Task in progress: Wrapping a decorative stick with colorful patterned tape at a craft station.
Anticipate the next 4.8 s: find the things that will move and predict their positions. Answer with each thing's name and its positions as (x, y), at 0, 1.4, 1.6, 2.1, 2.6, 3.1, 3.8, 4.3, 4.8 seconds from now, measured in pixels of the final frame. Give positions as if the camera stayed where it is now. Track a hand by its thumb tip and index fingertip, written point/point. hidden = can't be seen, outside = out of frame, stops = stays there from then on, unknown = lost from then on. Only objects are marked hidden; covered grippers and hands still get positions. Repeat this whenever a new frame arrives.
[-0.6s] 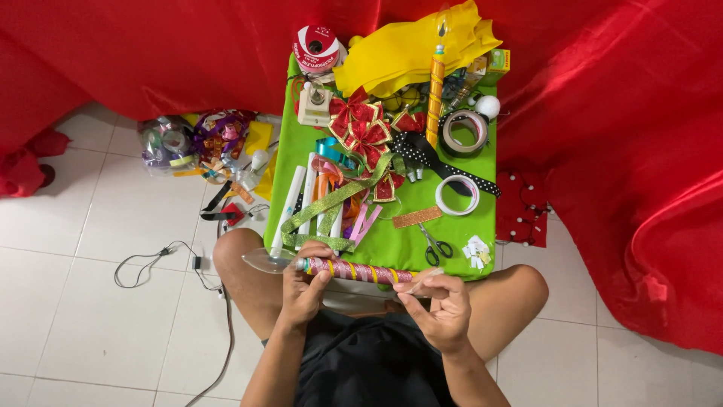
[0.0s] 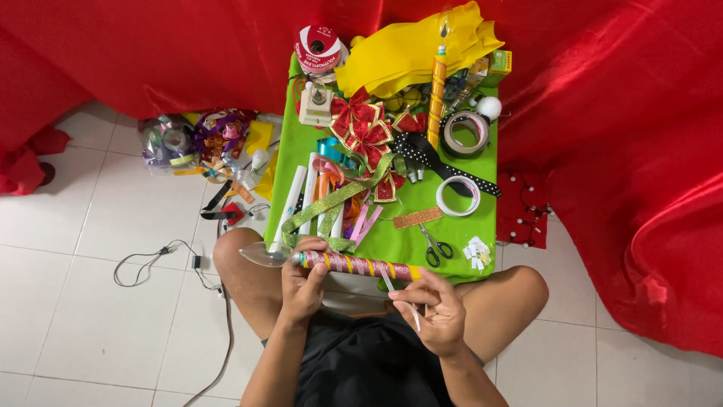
pink and yellow wrapped candle stick with clear bulb: (342, 263) (339, 280) (339, 282) (340, 281) (340, 276) (347, 260) (347, 256) stops
thin translucent glue stick: (401, 300) hidden (399, 266) (403, 265) (408, 264) (406, 258) hidden hidden hidden
left hand: (321, 262)/(324, 248) (315, 279)/(320, 265) (316, 282)/(321, 270) (315, 280)/(321, 268) (318, 275)/(322, 263) (330, 272)/(321, 223) (369, 268)/(373, 255) (363, 264)/(368, 255) (365, 264)/(364, 255)
right hand: (396, 305)/(420, 268) (390, 287)/(390, 275) (392, 292)/(395, 275) (406, 289)/(397, 273) (407, 298)/(401, 274) (399, 284)/(398, 264) (391, 280)/(389, 262) (391, 288)/(412, 277) (388, 291)/(396, 269)

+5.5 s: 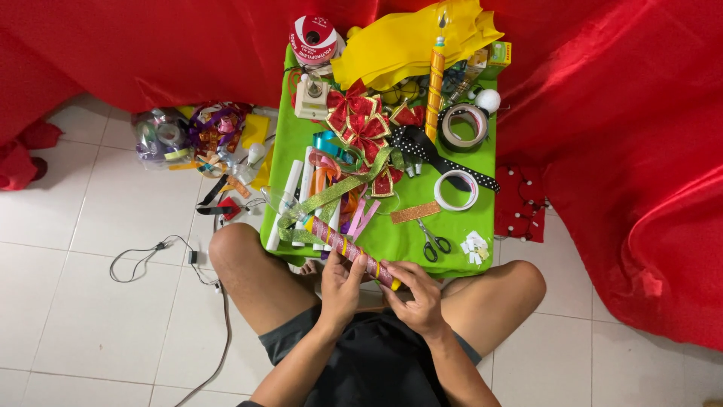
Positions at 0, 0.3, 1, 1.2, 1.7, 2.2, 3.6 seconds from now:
pink and yellow wrapped candle stick with clear bulb: (342, 245) (342, 245) (343, 242) (343, 241) (344, 242) (350, 240) (419, 240)
left hand: (362, 257)/(359, 249) (364, 256)/(361, 252) (364, 255)/(362, 246) (364, 254)/(362, 247) (361, 251)/(359, 247) (369, 252)/(365, 242) (390, 276)/(391, 262)
right hand: (381, 284)/(389, 267) (380, 287)/(388, 265) (380, 284)/(387, 268) (380, 285)/(384, 269) (380, 278)/(377, 271) (385, 279)/(383, 276) (419, 253)/(419, 234)

